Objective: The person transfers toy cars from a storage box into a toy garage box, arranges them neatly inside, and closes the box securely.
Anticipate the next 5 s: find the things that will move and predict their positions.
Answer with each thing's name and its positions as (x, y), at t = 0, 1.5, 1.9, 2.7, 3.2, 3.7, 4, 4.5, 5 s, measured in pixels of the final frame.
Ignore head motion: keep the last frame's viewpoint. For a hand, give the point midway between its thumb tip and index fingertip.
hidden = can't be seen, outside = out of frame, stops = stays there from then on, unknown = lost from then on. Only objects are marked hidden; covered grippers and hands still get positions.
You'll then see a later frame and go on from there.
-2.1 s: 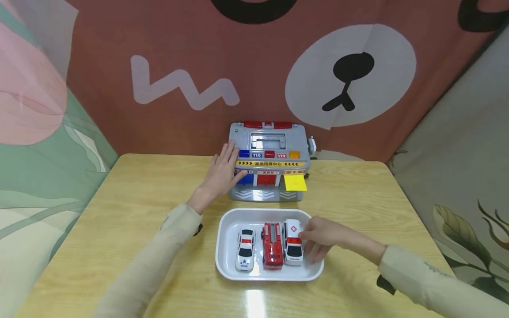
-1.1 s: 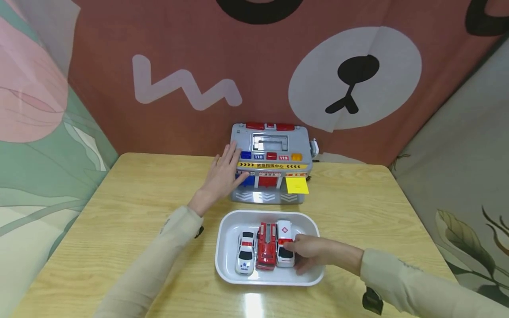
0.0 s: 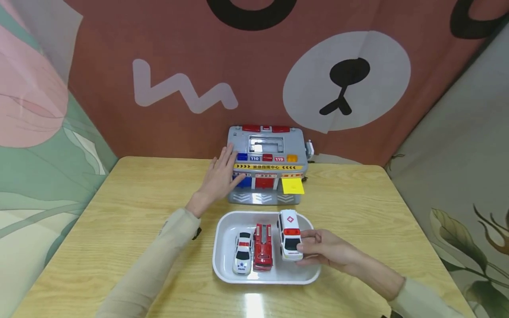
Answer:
white toy ambulance: (290, 234) (293, 202) (288, 199) (285, 197) hidden hidden hidden hidden hidden
right hand: (301, 241) (301, 205) (297, 203) (294, 200) (302, 179) (302, 177) (311, 178) (314, 175) (302, 155)

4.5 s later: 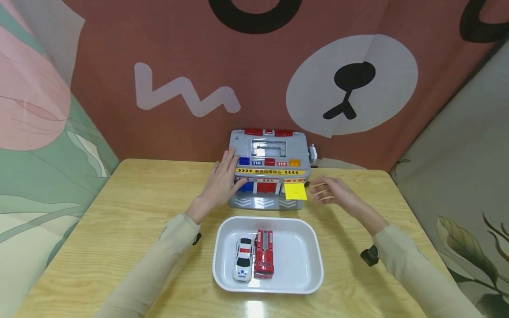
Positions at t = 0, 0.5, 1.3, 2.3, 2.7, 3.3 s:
right hand: (317, 180) (305, 159) (288, 173) stops

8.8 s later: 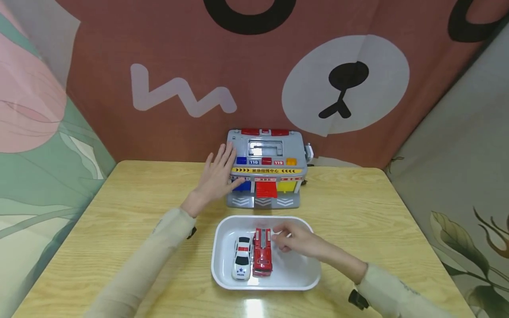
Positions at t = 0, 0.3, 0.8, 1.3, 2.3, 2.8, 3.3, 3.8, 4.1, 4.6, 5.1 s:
red toy fire truck: (262, 252) (262, 252) (262, 252) (261, 252) (266, 247) (272, 243) (289, 234) (313, 211) (316, 204) (307, 202) (293, 202)
right hand: (275, 237) (274, 247) (272, 257) (270, 258) (270, 252) (279, 245) (296, 234) (317, 213) (322, 207) (314, 206) (300, 206)

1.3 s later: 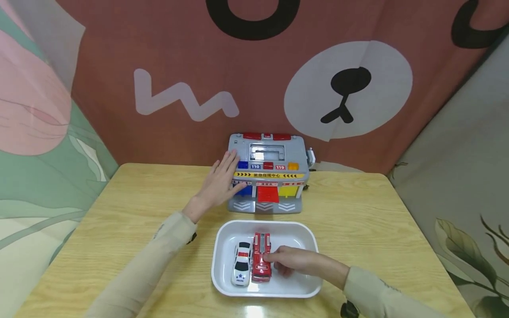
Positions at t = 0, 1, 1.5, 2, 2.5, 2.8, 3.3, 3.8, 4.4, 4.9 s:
red toy fire truck: (262, 257) (266, 252) (273, 248) (290, 239) (314, 216) (318, 209) (308, 207) (295, 206) (280, 209) (270, 211)
right hand: (271, 263) (270, 257) (280, 250) (297, 239) (319, 218) (323, 211) (315, 211) (302, 211) (286, 211) (277, 210)

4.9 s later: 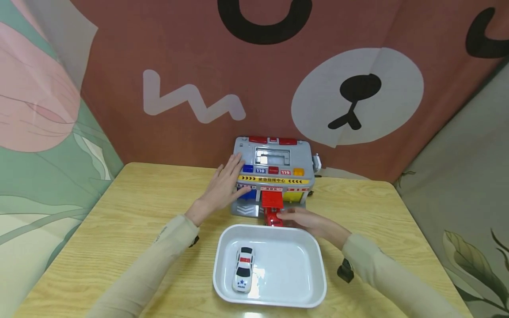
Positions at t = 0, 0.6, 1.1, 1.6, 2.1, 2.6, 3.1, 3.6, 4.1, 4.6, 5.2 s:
right hand: (281, 215) (277, 213) (276, 212) (275, 209) (276, 212) (285, 203) (284, 196) (283, 195) (285, 195) (283, 195) (304, 196)

